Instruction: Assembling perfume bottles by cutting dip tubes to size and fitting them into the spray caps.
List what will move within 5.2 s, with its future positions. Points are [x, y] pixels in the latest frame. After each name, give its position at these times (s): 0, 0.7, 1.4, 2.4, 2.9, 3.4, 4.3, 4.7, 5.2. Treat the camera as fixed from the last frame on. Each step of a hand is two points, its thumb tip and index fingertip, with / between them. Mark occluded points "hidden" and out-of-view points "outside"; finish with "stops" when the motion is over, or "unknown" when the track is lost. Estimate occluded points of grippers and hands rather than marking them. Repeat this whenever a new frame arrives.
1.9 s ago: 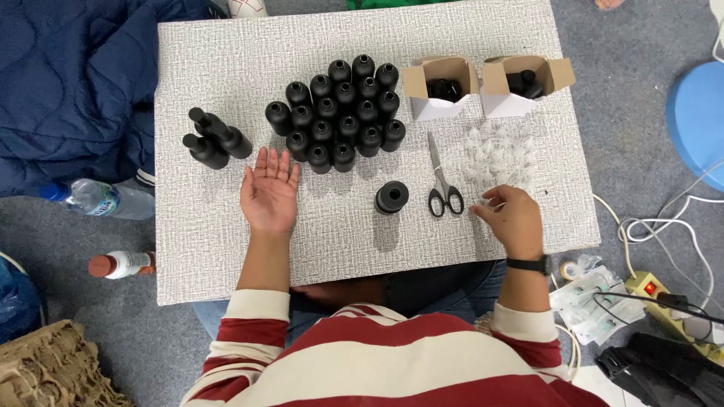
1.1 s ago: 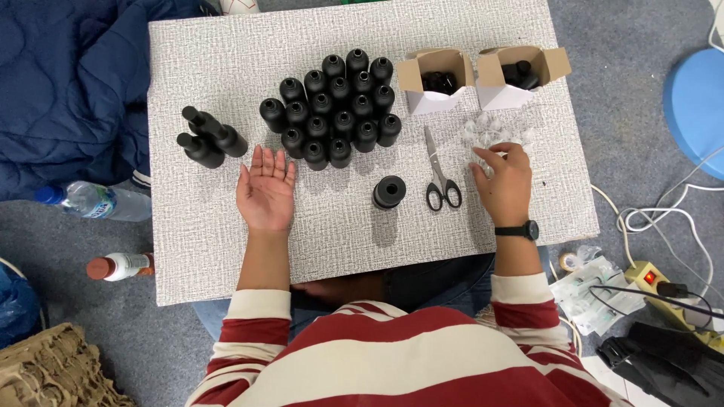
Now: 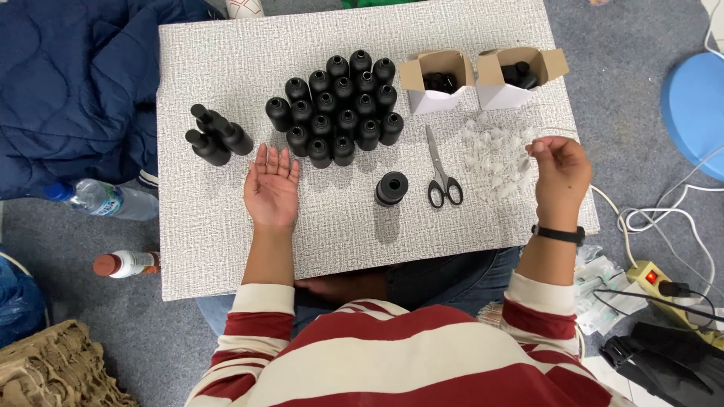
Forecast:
clear spray pump with dip tube: [529, 151] [514, 187] [391, 241] [325, 195] [346, 217] [368, 212] [381, 212] [381, 209] [386, 208]
black-handled scissors: [440, 175] [440, 175] [440, 175] [441, 176] [485, 157] [440, 188] [434, 198] [432, 199] [428, 202]
left hand: [250, 165]/[262, 147] [244, 162]/[242, 148] [376, 192]/[376, 183] [313, 168]/[316, 151] [337, 174]/[345, 162] [367, 188]/[377, 185] [376, 193]/[380, 188] [381, 196]/[380, 187] [385, 199]/[382, 190]
right hand: [539, 142]/[539, 144] [533, 170]/[531, 168] [388, 235]/[385, 225] [441, 197]/[455, 195] [464, 193]/[471, 181] [422, 237]/[423, 214] [414, 235]/[420, 223] [408, 241]/[416, 221] [400, 243]/[410, 225]

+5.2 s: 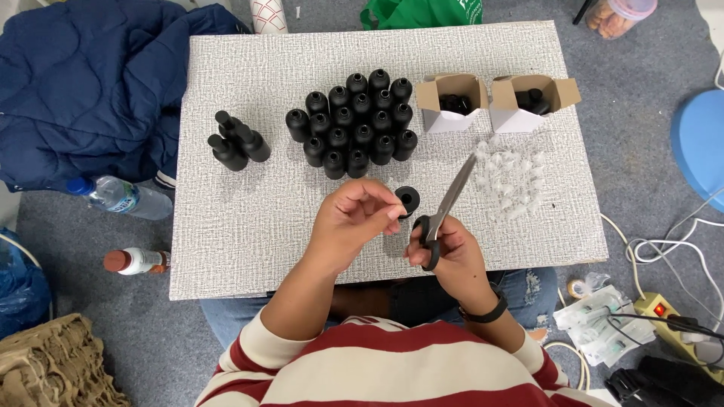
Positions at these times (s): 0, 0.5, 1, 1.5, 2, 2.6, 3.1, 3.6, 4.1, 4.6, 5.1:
black-handled scissors: [438, 217] [443, 218] [428, 231] [419, 228] [417, 229] [416, 230] [416, 232] [415, 231] [419, 232] [457, 244] [475, 225]
left hand: [397, 210]/[395, 201] [400, 214]/[400, 202] [402, 215]/[402, 200] [403, 215]/[402, 201] [403, 218]/[402, 205] [403, 219]/[402, 207] [405, 223]/[404, 211] [403, 222]/[404, 208] [406, 221]/[407, 213] [444, 233]/[450, 222] [461, 214]/[466, 203]
right hand: [408, 256]/[418, 238] [415, 261]/[419, 227] [406, 262]/[423, 237] [401, 263]/[421, 250] [400, 262]/[419, 251] [400, 262]/[414, 247] [399, 263]/[412, 245] [399, 259]/[417, 245] [404, 259]/[422, 250] [441, 265]/[454, 266] [460, 241]/[473, 248]

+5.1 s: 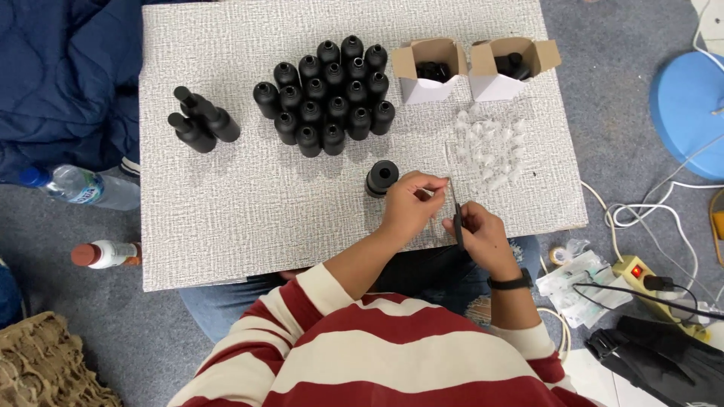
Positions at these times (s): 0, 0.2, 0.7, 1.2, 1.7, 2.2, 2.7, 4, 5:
clear spray pump with dip tube: hidden [426, 187] [424, 182] [425, 182] [431, 182] [425, 187] [390, 208] [476, 177] hidden
black-handled scissors: [456, 206] [456, 200] [457, 194] [457, 195] [471, 188] [440, 182] [426, 196] stops
left hand: [443, 194]/[447, 183] [441, 188]/[445, 178] [440, 181]/[444, 173] [441, 181]/[444, 171] [446, 179]/[448, 169] [420, 190]/[434, 172] [384, 187]/[395, 159] [292, 170]/[288, 169] [314, 183]/[314, 183]
right hand: [442, 222]/[456, 229] [443, 215]/[458, 225] [446, 209]/[460, 222] [444, 208]/[461, 224] [457, 199]/[465, 213] [455, 203]/[465, 202] [396, 237]/[389, 216] [488, 170]/[484, 160] [388, 130]/[382, 104]

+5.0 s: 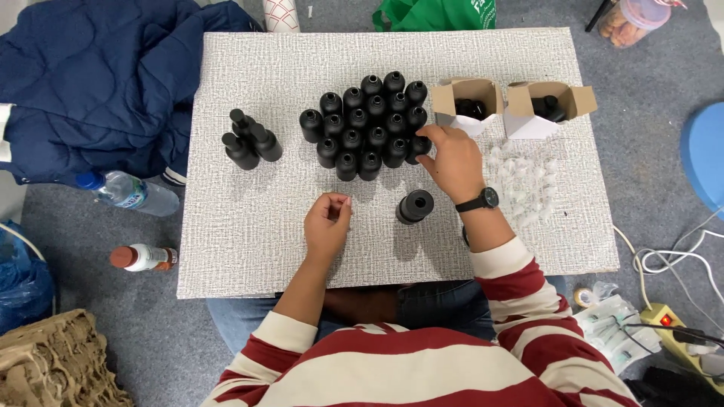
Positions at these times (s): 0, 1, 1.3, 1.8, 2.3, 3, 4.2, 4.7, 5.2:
clear spray pump with dip tube: hidden [477, 188] [584, 178] [572, 215] [529, 212] [490, 219] [457, 219] [444, 224] [423, 232]
matte black bottle: [419, 148] [383, 198] [355, 199] [365, 215] [367, 218] [370, 219] [372, 225] [369, 226] [374, 230]
left hand: [349, 204]/[349, 204] [382, 215]/[378, 182] [352, 218]/[349, 185] [359, 231]/[363, 197] [360, 232]/[365, 201] [362, 229]/[366, 203] [367, 236]/[370, 212] [364, 234]/[367, 210] [368, 240]/[372, 217]
right hand: [424, 159]/[421, 134] [450, 187]/[455, 161] [577, 176]/[595, 162] [587, 224]/[603, 210] [536, 215]/[550, 211] [485, 223]/[497, 212] [458, 220]/[460, 213] [443, 227]/[446, 219] [428, 234]/[427, 227]

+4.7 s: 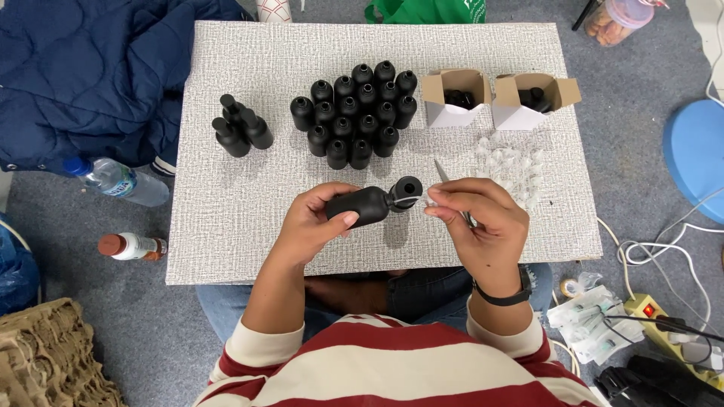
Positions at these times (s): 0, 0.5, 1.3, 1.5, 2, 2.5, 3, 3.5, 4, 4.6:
clear spray pump with dip tube: [431, 200] [411, 208] [405, 215] [402, 215] [400, 210] [407, 199] [400, 183] [367, 173] stops
matte black bottle: [359, 208] [363, 212] [366, 216] [364, 216] [368, 211] [373, 211] [382, 211] [364, 181] stops
left hand: [354, 216]/[357, 193] [358, 221]/[362, 200] [360, 221]/[368, 205] [357, 216]/[366, 205] [358, 200]/[370, 206] [366, 207]/[375, 206] [376, 221]/[387, 205] [378, 195]/[361, 168] [380, 191]/[359, 173] [383, 191]/[362, 174]
right hand: [429, 203]/[432, 195] [415, 211]/[414, 203] [405, 215]/[405, 207] [402, 217]/[402, 206] [400, 211]/[400, 204] [398, 203]/[402, 193] [421, 197]/[409, 177] [487, 134]/[481, 138] [462, 98]/[456, 88] [457, 96]/[450, 91]

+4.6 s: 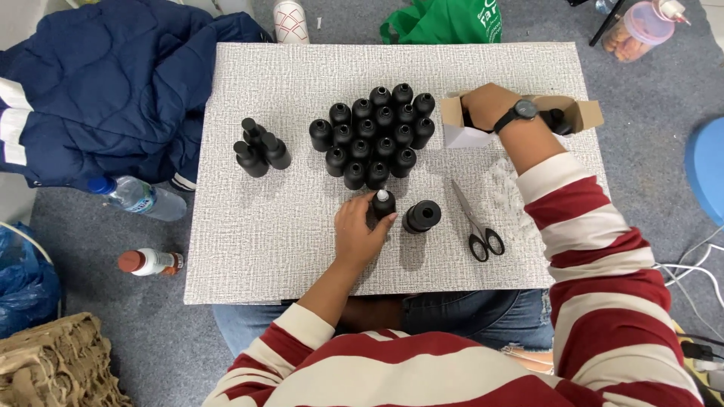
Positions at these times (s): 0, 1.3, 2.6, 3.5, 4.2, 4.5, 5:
clear spray pump with dip tube: [382, 196] [382, 197] [383, 199] [376, 194] [363, 190] [382, 201] [387, 208]
matte black bottle: [380, 208] [380, 208] [381, 209] [377, 205] [374, 223] [378, 231] [368, 232]
open white cardboard box of collars: [466, 123] [472, 125] [470, 126] [477, 133] stops
black collar ring: hidden hidden [483, 125] [497, 115] [502, 202] [484, 209] [466, 220]
left hand: [399, 215]/[378, 196] [394, 217]/[376, 196] [397, 218]/[377, 197] [389, 215]/[372, 195] [375, 232]/[374, 205] [377, 242]/[382, 206] [367, 244]/[373, 209]
right hand: [473, 116]/[466, 111] [495, 116]/[473, 111] [475, 136]/[472, 124] [491, 125]/[499, 99] [519, 209]/[510, 191] [487, 224]/[507, 202] [462, 232]/[477, 227]

